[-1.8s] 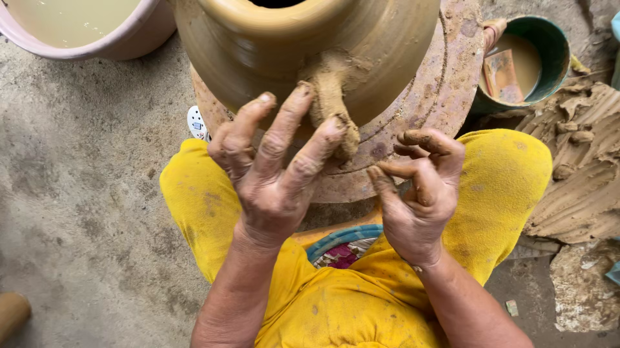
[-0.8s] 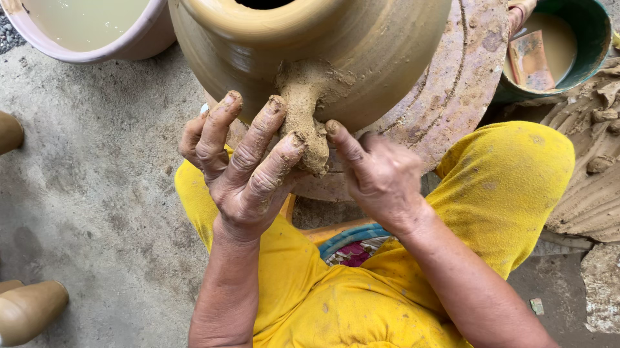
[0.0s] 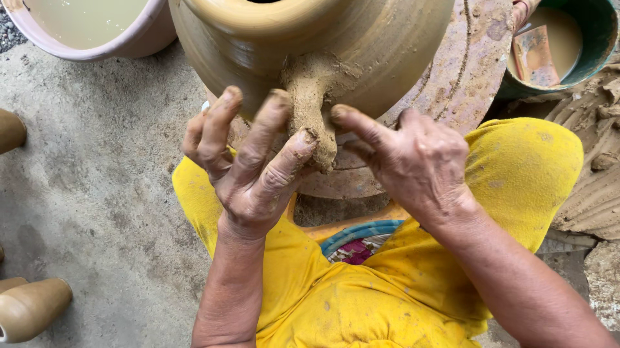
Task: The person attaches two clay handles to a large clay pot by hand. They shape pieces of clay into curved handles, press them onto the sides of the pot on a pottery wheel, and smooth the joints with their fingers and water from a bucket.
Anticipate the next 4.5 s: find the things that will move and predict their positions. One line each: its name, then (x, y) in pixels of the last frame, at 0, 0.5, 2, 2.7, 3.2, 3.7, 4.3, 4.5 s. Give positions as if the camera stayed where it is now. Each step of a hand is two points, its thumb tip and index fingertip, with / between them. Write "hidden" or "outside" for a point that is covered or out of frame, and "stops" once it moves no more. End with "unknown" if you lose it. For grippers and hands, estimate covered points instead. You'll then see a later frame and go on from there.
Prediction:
large clay pot with handles: (310, 50) (310, 50) (285, 55) (289, 41) (288, 45) (286, 38) (269, 31) (269, 31)
round pinkish pottery wheel: (412, 102) (412, 102) (314, 158) (308, 146) (297, 151) (308, 146) (302, 147) (302, 145)
left hand: (321, 156)/(309, 143) (365, 220)/(351, 176) (356, 208)/(348, 172) (303, 137)/(280, 122) (318, 141)/(292, 128) (290, 142)/(264, 131) (297, 140)/(271, 131) (298, 139)/(271, 130)
right hand: (347, 154)/(342, 104) (318, 202)/(346, 124) (385, 130)/(407, 99) (450, 96)/(456, 34) (435, 73)/(482, 6) (476, 74)/outside (438, 47)/outside (405, 51)/outside

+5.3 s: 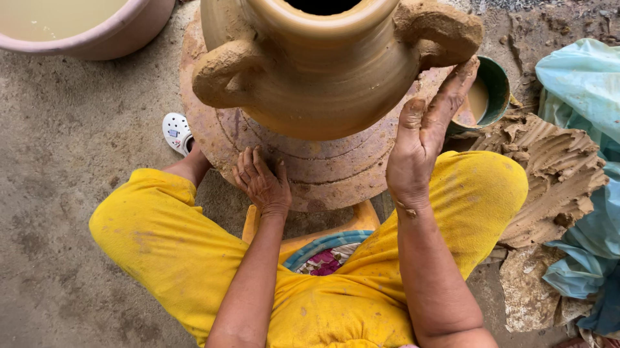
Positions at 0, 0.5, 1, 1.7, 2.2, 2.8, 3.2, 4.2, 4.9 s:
right hand: (417, 99)/(461, 69) (412, 114)/(434, 86) (448, 107)/(435, 72) (396, 151)/(406, 98) (390, 93)/(417, 44) (437, 67)/(494, 25) (448, 54)/(491, 12) (431, 39)/(435, 8) (448, 50)/(485, 3)

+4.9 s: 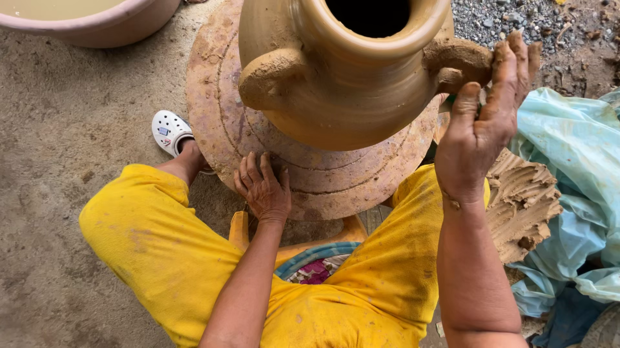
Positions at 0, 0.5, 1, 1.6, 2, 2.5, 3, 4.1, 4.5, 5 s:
right hand: (473, 79)/(501, 48) (427, 69)/(456, 26) (409, 106)/(414, 78) (437, 56)/(432, 38) (443, 103)/(469, 79) (433, 133)/(419, 101) (430, 121)/(450, 67) (458, 112)/(495, 75) (440, 106)/(478, 90) (446, 116)/(439, 110)

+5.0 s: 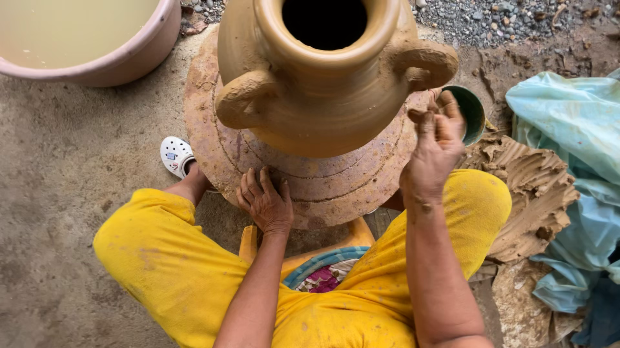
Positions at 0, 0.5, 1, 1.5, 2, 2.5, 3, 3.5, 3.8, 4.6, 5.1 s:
large clay pot with handles: (318, 72) (318, 72) (318, 72) (318, 72) (318, 72) (315, 86) (303, 85) (283, 95) (278, 101) (344, 102) (344, 102)
round pinkish pottery wheel: (308, 174) (306, 180) (304, 182) (303, 182) (308, 177) (308, 184) (303, 185) (292, 194) (292, 197) (383, 156) (383, 156)
left hand: (283, 180)/(262, 167) (278, 181)/(258, 169) (276, 181)/(256, 169) (276, 181)/(256, 168) (275, 181)/(257, 167) (267, 179)/(252, 165) (244, 170)/(222, 153) (200, 186)/(180, 184) (196, 182)/(185, 180) (344, 174)/(339, 136) (347, 174)/(343, 139)
right hand: (424, 112)/(419, 105) (431, 97)/(445, 70) (405, 108)/(433, 67) (411, 96)/(431, 71) (415, 141)/(416, 115) (406, 142)/(407, 112) (428, 167)/(438, 148) (359, 190)/(390, 141) (351, 182)/(368, 146) (344, 197)/(359, 147) (341, 188)/(349, 142)

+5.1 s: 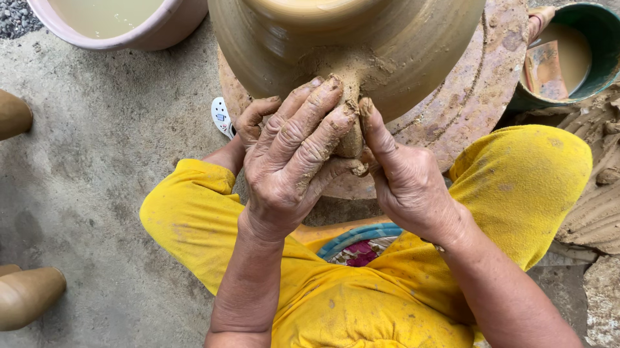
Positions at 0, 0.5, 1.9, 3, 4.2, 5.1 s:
large clay pot with handles: (344, 50) (344, 50) (344, 50) (344, 50) (328, 58) (333, 48)
round pinkish pottery wheel: (417, 126) (417, 126) (417, 126) (417, 126) (361, 144) (357, 142)
left hand: (359, 155)/(343, 111) (360, 162)/(341, 113) (345, 154)/(341, 130) (347, 162)/(340, 136) (244, 143)/(226, 143) (289, 136)/(257, 128)
right hand: (374, 159)/(369, 105) (399, 158)/(415, 86) (377, 158)/(360, 115) (369, 174)/(376, 124) (385, 155)/(409, 113) (479, 123)/(496, 75)

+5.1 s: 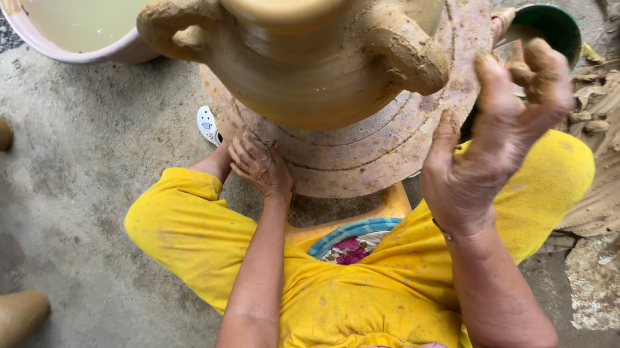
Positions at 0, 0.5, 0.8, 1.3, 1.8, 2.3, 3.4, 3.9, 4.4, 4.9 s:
large clay pot with handles: (315, 53) (319, 49) (320, 49) (316, 43) (312, 29) (312, 3) stops
round pinkish pottery wheel: (344, 143) (342, 143) (342, 144) (344, 146) (340, 141) (344, 142) (346, 88) stops
flat orange scraper: (511, 54) (511, 54) (511, 54) (511, 54) (511, 54) hidden (496, 95) (495, 91) (494, 96) (498, 89)
left hand: (276, 140)/(243, 133) (256, 122)/(222, 121) (264, 133)/(234, 133) (264, 127)/(232, 123) (271, 132)/(238, 129) (284, 142)/(251, 131) (282, 188)/(254, 175) (283, 192)/(257, 179) stops
right hand: (459, 126)/(471, 82) (430, 96)/(466, 44) (412, 88)/(452, 40) (487, 83)/(538, 18) (437, 62)/(473, 2) (507, 73)/(512, 27) (460, 112)/(459, 106) (463, 104)/(459, 94) (460, 116)/(458, 109) (461, 97)/(464, 99)

